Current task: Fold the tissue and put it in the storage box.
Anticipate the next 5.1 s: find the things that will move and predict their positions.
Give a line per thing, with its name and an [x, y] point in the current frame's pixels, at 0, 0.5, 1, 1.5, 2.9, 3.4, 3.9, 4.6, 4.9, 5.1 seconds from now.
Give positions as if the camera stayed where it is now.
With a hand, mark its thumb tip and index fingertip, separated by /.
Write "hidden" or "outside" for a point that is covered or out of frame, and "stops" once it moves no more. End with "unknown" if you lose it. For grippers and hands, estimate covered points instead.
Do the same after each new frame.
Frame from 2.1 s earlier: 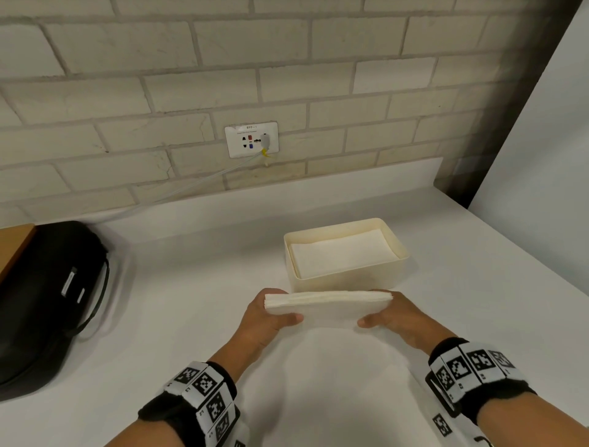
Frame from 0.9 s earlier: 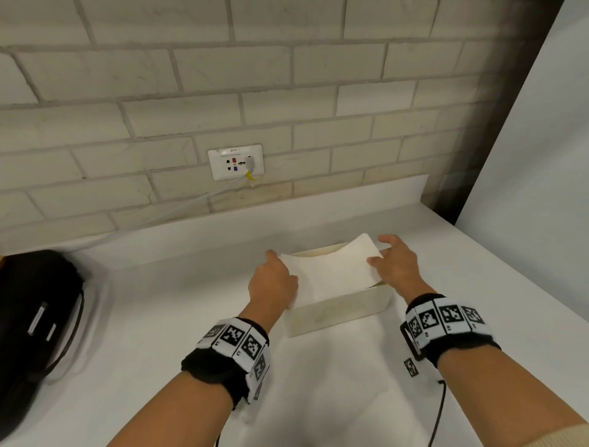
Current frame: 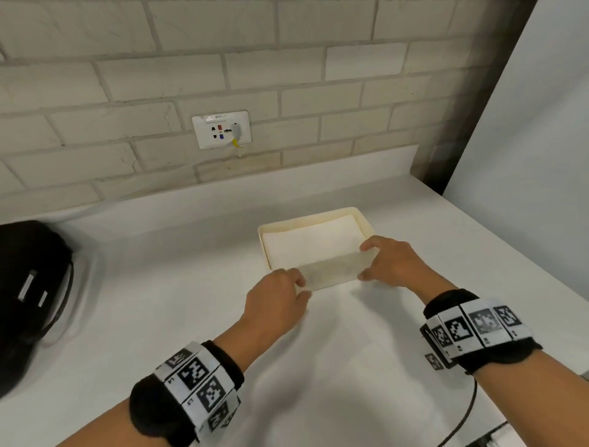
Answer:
folded white tissue stack: hidden [352, 395] [344, 355] [320, 237] [310, 243] [321, 240] stops
left hand: [311, 287]/[304, 280] [337, 433]/[309, 380] [316, 373]/[308, 349] [284, 232]/[267, 218] [260, 233]/[259, 227] [387, 225]/[382, 215] outside outside outside outside
right hand: [358, 276]/[362, 252] [376, 386]/[352, 338] [366, 353]/[360, 326] [354, 220]/[363, 205] [356, 229]/[350, 216] [404, 202]/[404, 193] outside outside outside outside

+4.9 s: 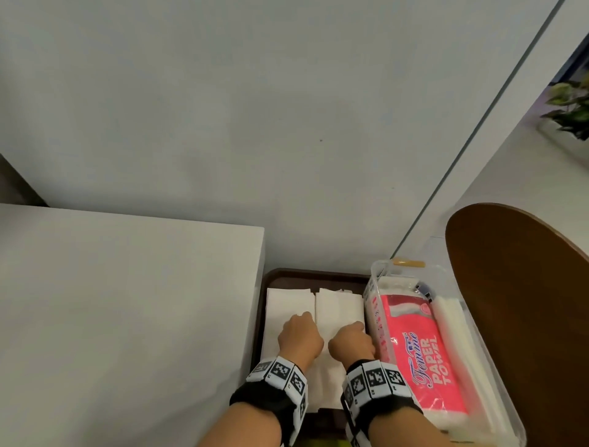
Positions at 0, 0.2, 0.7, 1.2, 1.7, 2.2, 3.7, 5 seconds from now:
folded white tissue stack: [337, 318] [337, 318] [332, 331] [304, 264] outside outside outside outside
left hand: [312, 333]/[309, 323] [314, 337]/[307, 325] [319, 339]/[308, 324] [298, 266]/[257, 253] unknown
right hand: [342, 342]/[363, 328] [342, 345]/[367, 334] [336, 344]/[351, 338] [299, 275]/[313, 249] outside outside outside outside

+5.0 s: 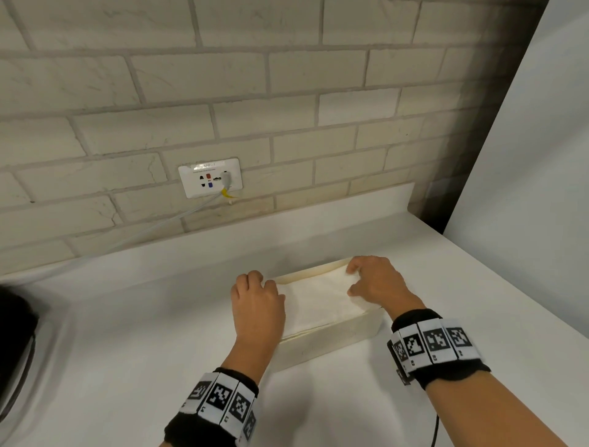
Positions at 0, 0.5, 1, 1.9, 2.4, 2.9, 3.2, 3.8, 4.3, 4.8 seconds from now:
folded white tissue stack: [319, 299] [318, 298] [292, 287] [292, 287] [292, 287] [292, 287] [292, 287] [292, 287] [292, 287] hidden
folded white tissue stack: outside outside outside outside outside outside outside [473, 348] [405, 335] [333, 291]
left hand: [282, 330]/[274, 317] [269, 299]/[263, 293] [495, 351]/[496, 338] outside outside outside outside [452, 343]/[442, 305] [380, 332]/[362, 322] [308, 288]/[280, 261]
right hand: [350, 289]/[348, 269] [359, 284]/[366, 274] [518, 296]/[515, 289] unknown

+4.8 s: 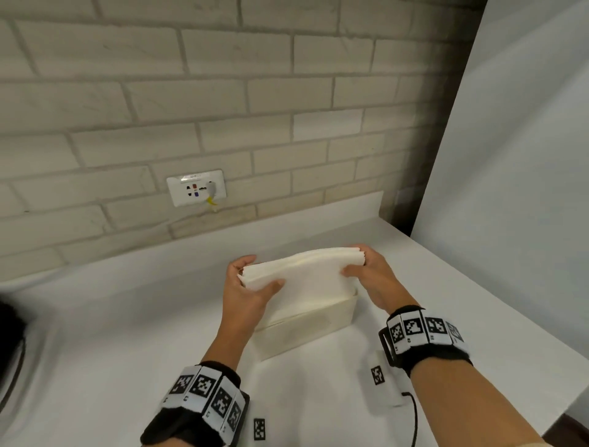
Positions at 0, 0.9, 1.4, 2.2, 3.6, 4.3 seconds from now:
folded white tissue stack: [306, 279] [297, 279] [302, 277] [303, 271] [299, 286] [300, 290]
left hand: [284, 279]/[260, 256] [281, 277]/[237, 248] [288, 279]/[241, 243] [290, 277]/[256, 244] [248, 284]/[227, 275] [247, 304]/[249, 302]
right hand: [343, 274]/[342, 252] [336, 281]/[333, 254] [330, 284]/[330, 258] [323, 280]/[323, 252] [328, 263]/[332, 246] [330, 274]/[326, 270]

